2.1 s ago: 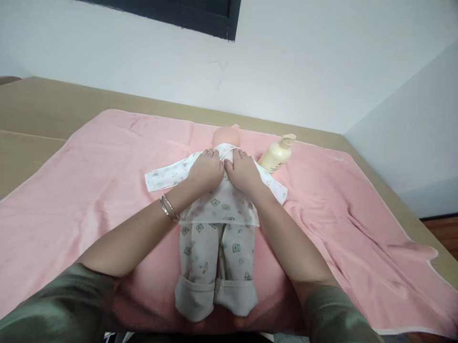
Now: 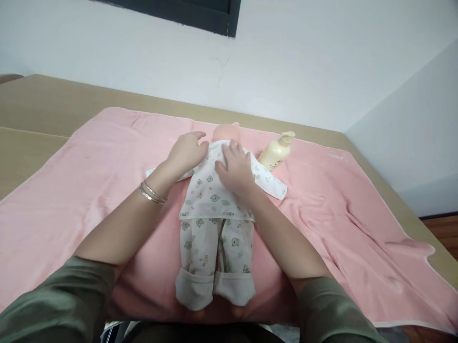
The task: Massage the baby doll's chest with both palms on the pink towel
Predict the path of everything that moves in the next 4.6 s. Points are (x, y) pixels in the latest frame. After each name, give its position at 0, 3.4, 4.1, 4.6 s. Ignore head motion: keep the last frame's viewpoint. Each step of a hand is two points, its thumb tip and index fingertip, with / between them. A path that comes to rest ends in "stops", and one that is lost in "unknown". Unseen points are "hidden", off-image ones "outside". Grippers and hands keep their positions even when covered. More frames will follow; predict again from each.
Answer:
right hand: (221, 159)/(224, 142) (347, 119)/(343, 100) (278, 127)/(275, 123) (285, 125)/(276, 127)

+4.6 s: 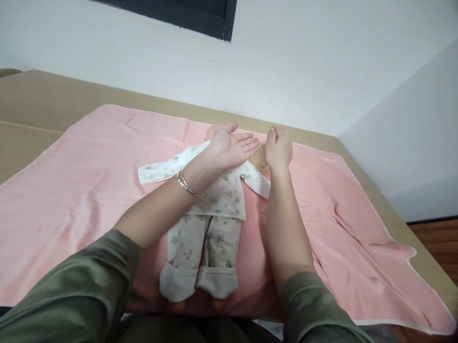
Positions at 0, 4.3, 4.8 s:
left hand: (239, 125)/(248, 131) (200, 134)/(211, 111) (202, 147)/(209, 142)
right hand: (273, 127)/(266, 128) (211, 173)/(190, 146) (208, 161)/(202, 152)

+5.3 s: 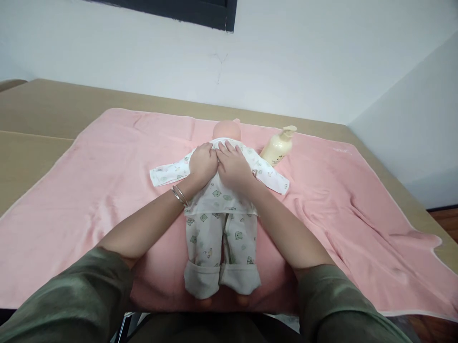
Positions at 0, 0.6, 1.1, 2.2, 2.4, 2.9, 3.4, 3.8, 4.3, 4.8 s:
right hand: (218, 163)/(212, 150) (223, 153)/(232, 141) (223, 153)/(231, 140) (232, 149)/(240, 144) (226, 156)/(232, 144) (219, 163)/(216, 148) (224, 159)/(232, 145) (231, 151)/(230, 139) (226, 156)/(221, 143) (222, 163)/(229, 148)

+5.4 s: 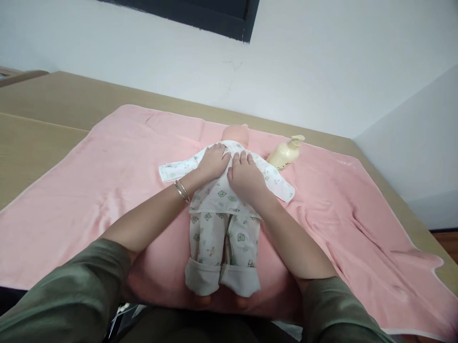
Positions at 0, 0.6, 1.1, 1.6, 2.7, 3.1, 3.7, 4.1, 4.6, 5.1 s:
left hand: (228, 150)/(228, 152) (228, 153)/(231, 153) (230, 153)/(230, 146) (230, 159)/(232, 157) (233, 163)/(233, 152) (226, 152)/(228, 153) (229, 152)/(229, 148) (231, 157)/(230, 151) (232, 157)/(231, 159) (227, 149)/(225, 159)
right hand: (231, 166)/(235, 153) (234, 166)/(233, 151) (237, 156)/(241, 143) (237, 160)/(238, 146) (237, 154)/(241, 145) (233, 163)/(234, 153) (237, 154)/(238, 149) (238, 155)/(241, 147) (235, 153)/(240, 147) (235, 158)/(236, 154)

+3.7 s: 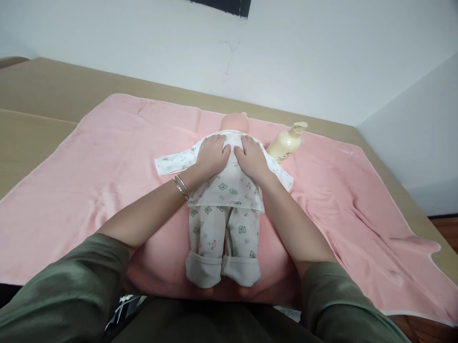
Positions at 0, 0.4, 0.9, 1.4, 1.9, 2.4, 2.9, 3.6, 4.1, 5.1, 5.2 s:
left hand: (226, 142)/(227, 139) (229, 147)/(228, 142) (230, 148)/(229, 150) (225, 140)/(223, 150) (226, 142)/(226, 148) (227, 142)/(226, 143) (227, 144)/(225, 145) (225, 144)/(226, 148) (223, 142)/(224, 149) (221, 131)/(232, 126) (222, 131)/(232, 126)
right hand: (236, 145)/(236, 139) (236, 145)/(239, 137) (233, 143)/(238, 137) (233, 149)/(235, 144) (232, 155)/(235, 147) (235, 144)/(235, 138) (233, 145)/(237, 137) (234, 151)/(232, 148) (231, 153)/(235, 143) (228, 146)/(230, 130) (230, 145)/(230, 128)

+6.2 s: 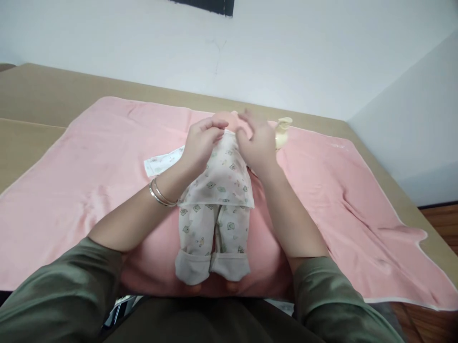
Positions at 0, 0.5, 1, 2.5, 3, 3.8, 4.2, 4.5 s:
left hand: (221, 131)/(230, 125) (264, 102)/(272, 110) (251, 112)/(267, 110) unknown
right hand: (240, 125)/(233, 114) (263, 114)/(265, 106) (265, 111)/(263, 114) (232, 117)/(230, 100) (219, 117)/(216, 108) (203, 146)/(191, 91) (230, 124)/(218, 81) (202, 145)/(195, 102)

